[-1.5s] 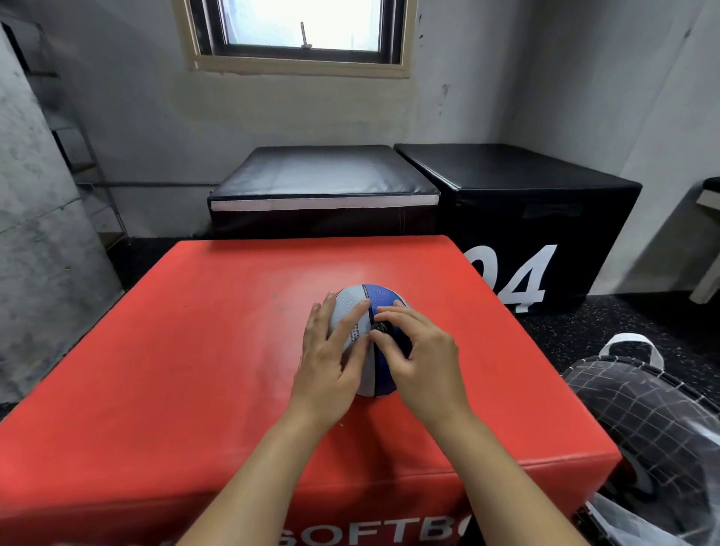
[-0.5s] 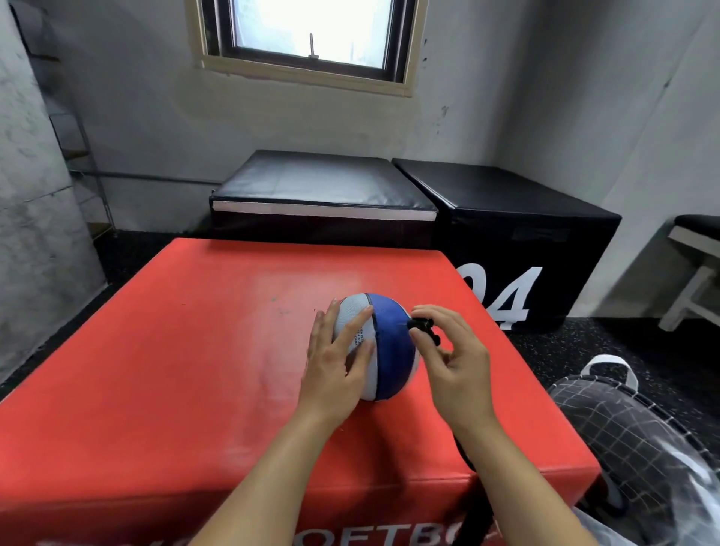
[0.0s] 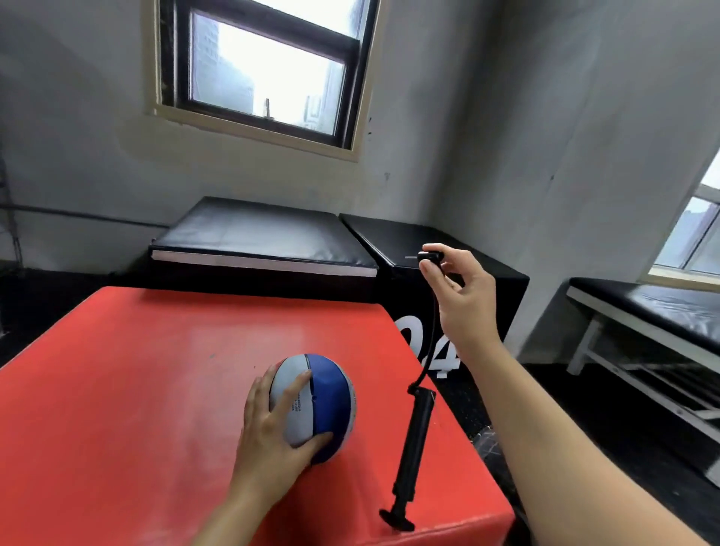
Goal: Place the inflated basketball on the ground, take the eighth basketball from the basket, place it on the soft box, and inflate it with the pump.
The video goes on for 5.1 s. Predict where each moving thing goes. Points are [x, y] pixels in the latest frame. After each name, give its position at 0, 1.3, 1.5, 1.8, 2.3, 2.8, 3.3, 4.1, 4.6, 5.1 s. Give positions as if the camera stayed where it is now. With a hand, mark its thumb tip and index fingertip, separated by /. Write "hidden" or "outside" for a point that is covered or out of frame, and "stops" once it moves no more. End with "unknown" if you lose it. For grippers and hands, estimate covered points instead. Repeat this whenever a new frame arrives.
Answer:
red, white and blue mini basketball: [312, 406] [233, 461] [177, 499] outside outside outside outside outside outside outside
left hand: [328, 438]/[306, 370] [242, 500]/[217, 411] outside/[142, 435] outside outside outside outside outside unknown
right hand: [425, 265]/[422, 250] [327, 454]/[328, 413] [257, 506]/[283, 408] outside/[215, 456] outside outside outside outside outside outside

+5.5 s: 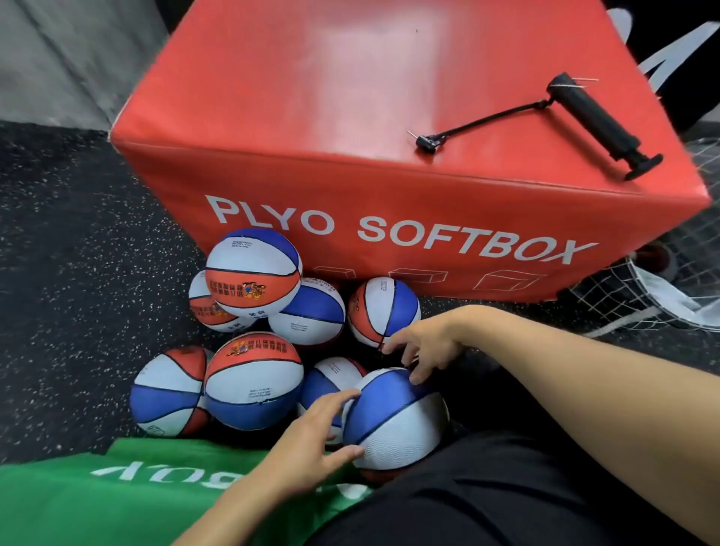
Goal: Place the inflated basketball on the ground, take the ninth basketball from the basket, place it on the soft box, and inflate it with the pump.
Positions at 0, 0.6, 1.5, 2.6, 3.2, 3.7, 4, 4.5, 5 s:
deflated red, white and blue basketball: hidden hidden hidden [693, 253] [653, 262] outside outside outside [605, 0]
left hand: [365, 448]/[361, 389] [358, 427]/[352, 366] [617, 197]/[656, 107] outside outside outside outside [682, 12]/outside outside
right hand: [411, 378]/[388, 347] [404, 328]/[376, 277] outside [693, 266]/[708, 263] [644, 262]/[644, 255] outside outside outside [639, 61]/[619, 35]

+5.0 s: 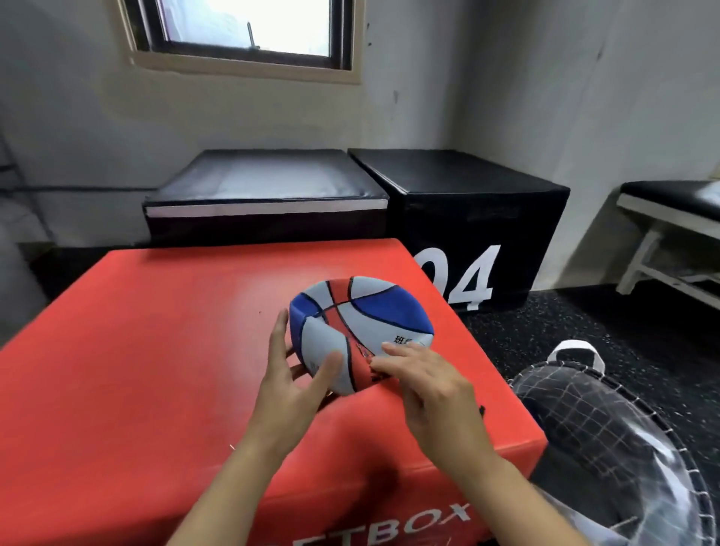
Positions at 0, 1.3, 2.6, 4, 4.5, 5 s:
black hand pump with hose: [414, 382] [414, 382] hidden [435, 370] [425, 379] [423, 379]
deflated red, white and blue basketball: [358, 332] [378, 353] [363, 378] [189, 418] [189, 419] [184, 422]
left hand: [342, 351]/[287, 302] [369, 401]/[328, 322] [334, 410]/[312, 364] [210, 466]/[172, 389] [213, 463]/[191, 386] [212, 463]/[192, 390]
right hand: [406, 368]/[377, 358] [417, 414]/[398, 362] [420, 376]/[422, 347] [264, 445]/[262, 424] [271, 386]/[258, 380] [267, 396]/[255, 386]

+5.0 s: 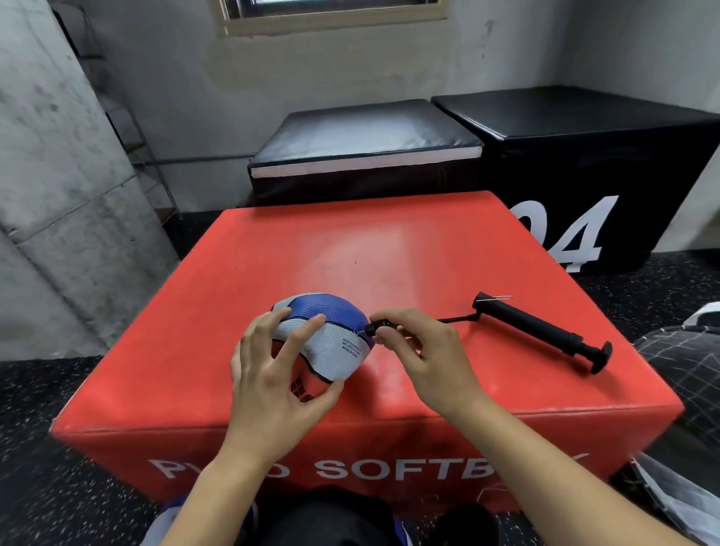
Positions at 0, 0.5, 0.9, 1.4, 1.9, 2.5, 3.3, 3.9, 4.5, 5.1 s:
black hand pump with hose: [536, 328] [522, 330] [513, 332] [522, 330] [524, 317] [585, 319] [589, 333] [663, 359] [716, 372] outside
deflated red, white and blue basketball: [318, 342] [311, 343] [308, 344] [312, 343] [361, 253] [392, 292] stops
left hand: [340, 379]/[320, 318] [332, 368]/[318, 327] [327, 366]/[313, 327] [333, 375]/[321, 334] [375, 273]/[354, 238] [436, 338]/[430, 288] [567, 385]/[616, 343] [678, 381]/[715, 346] outside outside
right hand: [383, 328]/[372, 319] [372, 334]/[361, 328] [360, 335]/[350, 330] [348, 348]/[342, 337] [522, 341]/[527, 310] [610, 379]/[594, 338] [594, 390]/[604, 372] outside/[678, 345] outside outside

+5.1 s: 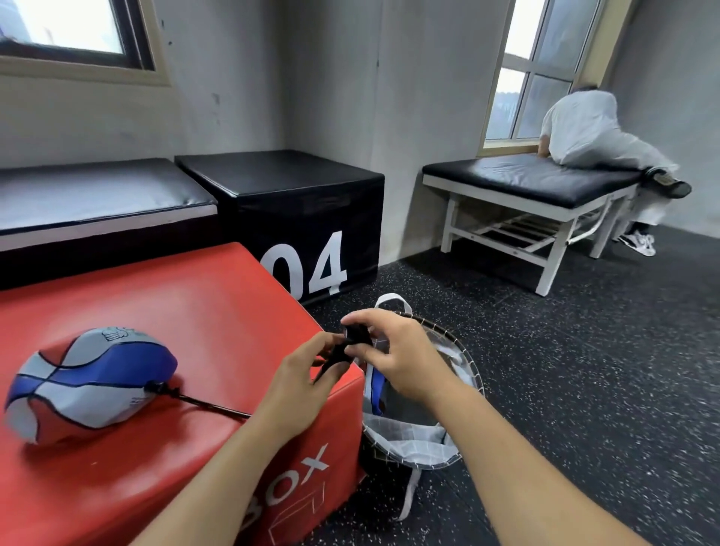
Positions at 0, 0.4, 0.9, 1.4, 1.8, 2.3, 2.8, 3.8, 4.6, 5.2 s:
black hand pump with hose: [339, 353] [338, 343] [321, 346] [325, 349] [339, 349] [332, 352] [324, 352] [338, 354] [326, 356] [350, 358]
left hand: [347, 361]/[353, 347] [342, 357]/[346, 334] [338, 349]/[336, 327] [335, 356]/[339, 323] [341, 363]/[352, 329] [337, 366]/[344, 332] [333, 361]/[337, 326] [343, 368]/[352, 332] [335, 366]/[342, 329] [348, 375]/[363, 338]
right hand: [351, 348]/[344, 320] [396, 275]/[399, 256] [354, 295]/[351, 281] [340, 337]/[335, 315] [378, 307]/[376, 288] [388, 290]/[389, 261] [338, 343]/[335, 316] [397, 296]/[403, 267] [342, 344]/[344, 328] [431, 298]/[431, 275]

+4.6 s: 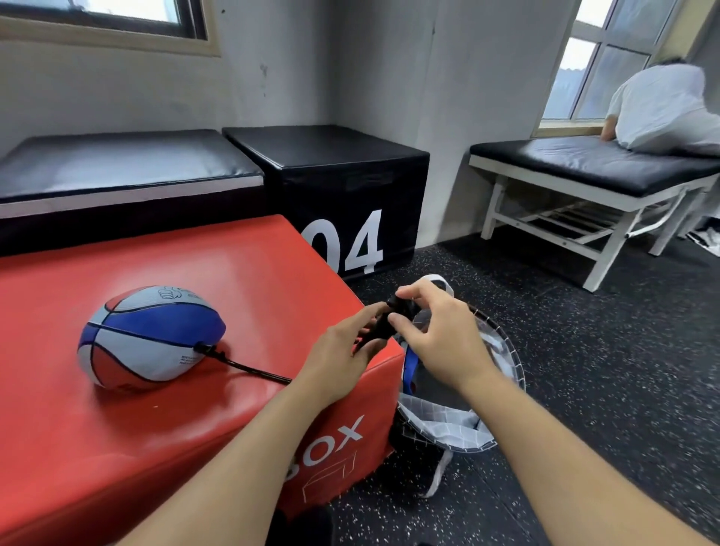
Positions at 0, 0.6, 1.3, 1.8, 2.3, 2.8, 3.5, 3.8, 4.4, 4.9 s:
black hand pump with hose: [375, 329] [400, 332] [383, 333] [395, 332] [389, 329] [382, 331] [398, 333] [391, 332] [380, 329] [396, 331]
left hand: [382, 340]/[391, 303] [393, 350]/[413, 313] [383, 345]/[396, 307] [387, 350]/[408, 311] [383, 345]/[398, 310] [383, 343]/[397, 306] [388, 350]/[408, 312] [386, 348]/[404, 310] [380, 342]/[394, 305] [386, 348]/[408, 312]
right hand: [392, 317]/[396, 302] [494, 276]/[496, 253] [405, 326]/[402, 297] [445, 296]/[452, 272] [450, 281]/[460, 243] [409, 321]/[408, 290] [485, 276]/[492, 254] [465, 278]/[477, 246] [398, 321]/[401, 289] [441, 296]/[445, 278]

